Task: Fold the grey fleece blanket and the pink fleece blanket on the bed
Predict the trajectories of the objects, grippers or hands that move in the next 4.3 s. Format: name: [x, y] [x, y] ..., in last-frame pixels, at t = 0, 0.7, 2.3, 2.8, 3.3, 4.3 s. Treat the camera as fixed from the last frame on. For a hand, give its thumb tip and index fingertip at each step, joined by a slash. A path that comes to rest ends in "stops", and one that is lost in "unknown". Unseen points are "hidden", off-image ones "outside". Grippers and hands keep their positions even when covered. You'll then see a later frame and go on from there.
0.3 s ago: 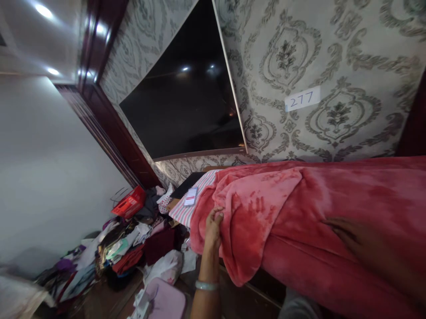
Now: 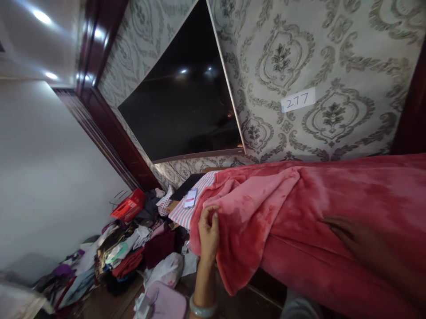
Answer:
pink fleece blanket: [319, 222] [340, 227] [344, 202] [335, 188] [338, 222] [300, 215]
left hand: [215, 214]/[218, 209] [187, 201]/[190, 195] [152, 127]/[149, 127] [156, 110]/[157, 112] [224, 174]/[223, 172] [226, 239]/[230, 242]
right hand: [330, 225]/[319, 224] [332, 210]/[320, 205] unknown

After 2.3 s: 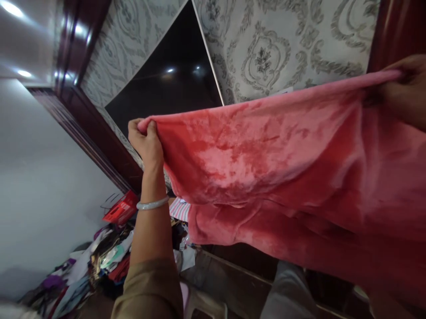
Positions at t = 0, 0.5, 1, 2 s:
pink fleece blanket: [313, 177] [306, 168] [314, 199] [284, 196]
left hand: [150, 123]/[148, 123] [153, 107]/[154, 109] [217, 168]/[216, 166] [222, 224]/[226, 227]

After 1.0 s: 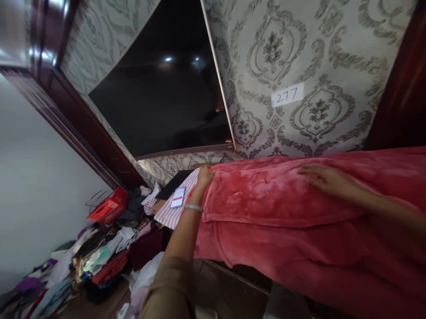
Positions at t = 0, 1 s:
pink fleece blanket: [326, 217] [291, 212]
left hand: [214, 171]/[213, 169] [217, 241]/[222, 243]
right hand: [305, 176]/[296, 173] [232, 204]/[227, 207]

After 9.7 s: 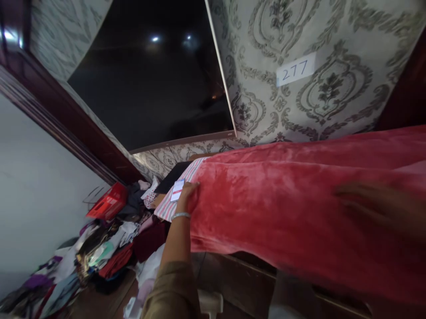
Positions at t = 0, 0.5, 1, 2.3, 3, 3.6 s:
pink fleece blanket: [326, 204] [308, 195] [293, 187] [397, 211] [380, 216] [368, 208]

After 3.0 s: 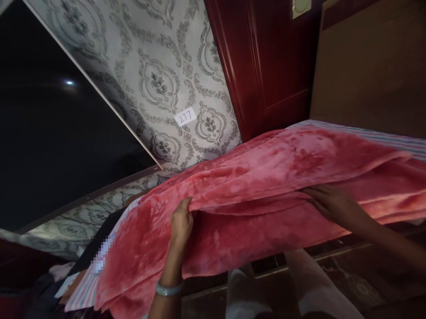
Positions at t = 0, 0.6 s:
pink fleece blanket: [246, 204] [236, 203]
right hand: [309, 197]/[299, 192] [364, 171]/[357, 163]

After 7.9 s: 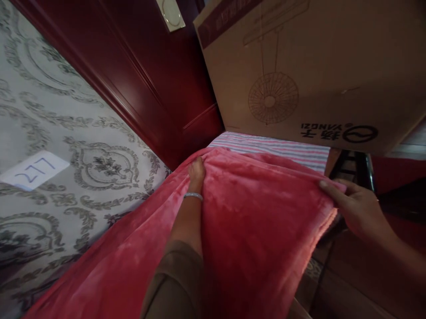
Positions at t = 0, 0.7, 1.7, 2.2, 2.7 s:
pink fleece blanket: [206, 253] [202, 252] [184, 247] [180, 247] [204, 233]
left hand: [202, 159]/[202, 160] [195, 166]/[193, 168] [287, 206]/[285, 205] [211, 166]/[209, 161] [209, 148]/[210, 147]
right hand: [318, 183]/[321, 190] [323, 180]/[319, 185] [311, 177]/[317, 184] [314, 183]/[313, 179] [312, 184]/[313, 177]

